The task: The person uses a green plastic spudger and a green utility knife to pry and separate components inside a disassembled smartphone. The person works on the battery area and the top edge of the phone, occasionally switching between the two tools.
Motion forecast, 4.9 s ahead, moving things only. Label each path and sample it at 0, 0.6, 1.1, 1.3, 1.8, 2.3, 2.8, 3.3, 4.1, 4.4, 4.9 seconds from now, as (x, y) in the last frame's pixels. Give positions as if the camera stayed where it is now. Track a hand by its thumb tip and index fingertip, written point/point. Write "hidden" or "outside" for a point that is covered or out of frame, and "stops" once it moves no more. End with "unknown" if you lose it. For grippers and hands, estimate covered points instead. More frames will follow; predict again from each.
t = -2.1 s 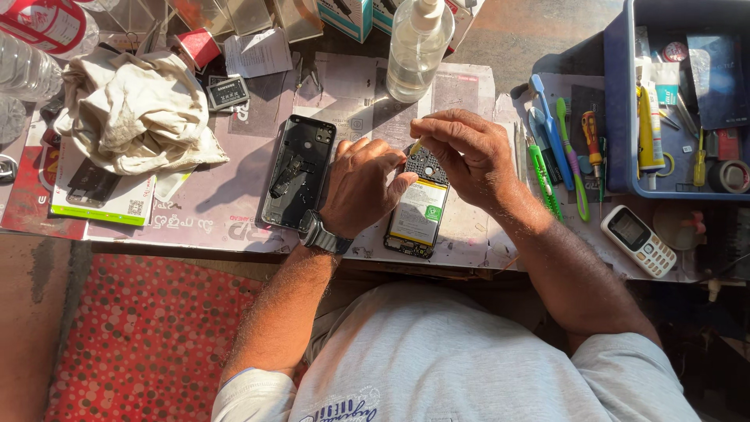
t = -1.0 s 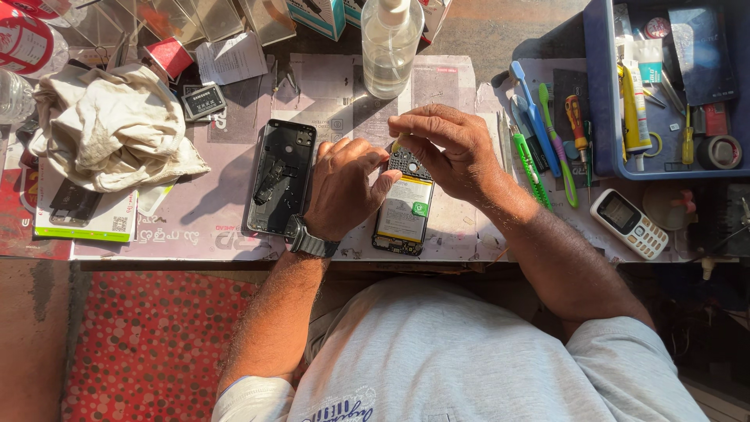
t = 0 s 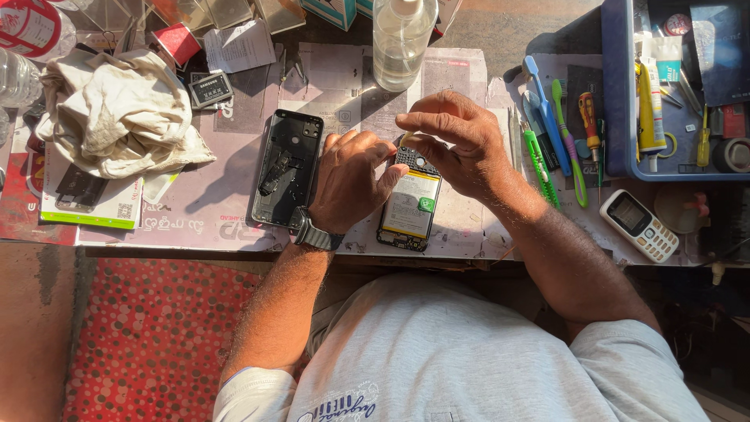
right hand: (407, 140)/(399, 119) (409, 139)/(399, 119) (397, 135)/(392, 116) (399, 133)/(391, 116) (395, 136)/(391, 114) (402, 127)/(397, 106) (396, 129)/(389, 107) (397, 126)/(390, 107) (399, 120)/(392, 106) (396, 116)/(396, 103) (403, 121)/(401, 108)

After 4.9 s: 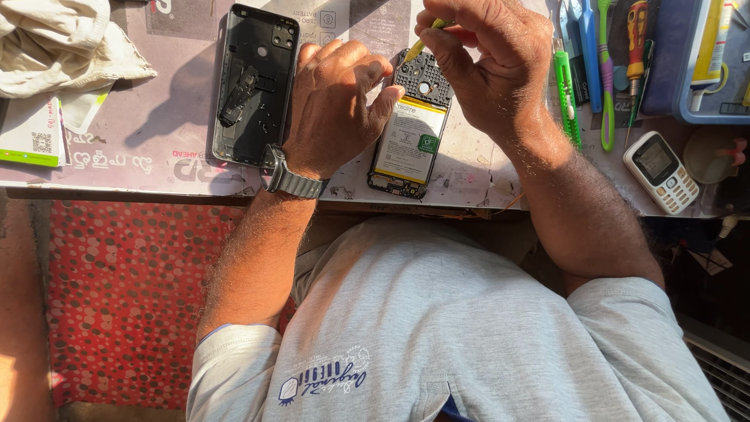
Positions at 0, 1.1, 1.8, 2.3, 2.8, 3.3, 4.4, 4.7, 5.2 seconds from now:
yellow-green screwdriver: (428, 36) (422, 47) (413, 51) (408, 56) (411, 58) (426, 57) (461, 48) (471, 45) (474, 52)
left hand: (401, 90)/(385, 79) (401, 88)/(386, 74) (398, 92)/(386, 76) (398, 94)/(385, 80) (395, 93)/(382, 84) (395, 87)/(385, 70) (381, 89)/(375, 64) (411, 107)/(396, 60) (414, 128)/(399, 62)
right hand: (422, 30)/(423, 9) (413, 35)/(417, 10) (409, 59)/(405, 32) (409, 58)/(405, 33) (409, 51)/(410, 30) (429, 50)/(437, 21) unknown

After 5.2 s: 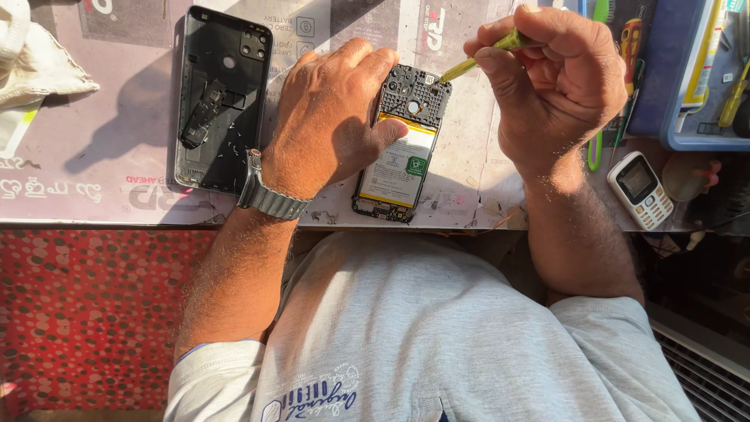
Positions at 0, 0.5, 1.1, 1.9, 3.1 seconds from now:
yellow-green screwdriver: (483, 56) (481, 50) (474, 50) (505, 61) (499, 72)
left hand: (407, 133)/(392, 57) (408, 137)/(392, 74) (409, 140)/(385, 97) (400, 163)/(405, 76) (401, 171)/(401, 84)
right hand: (486, 52)/(527, 16) (479, 55)/(526, 20) (479, 52)/(522, 20) (515, 54)/(564, 20) (503, 70)/(544, 39)

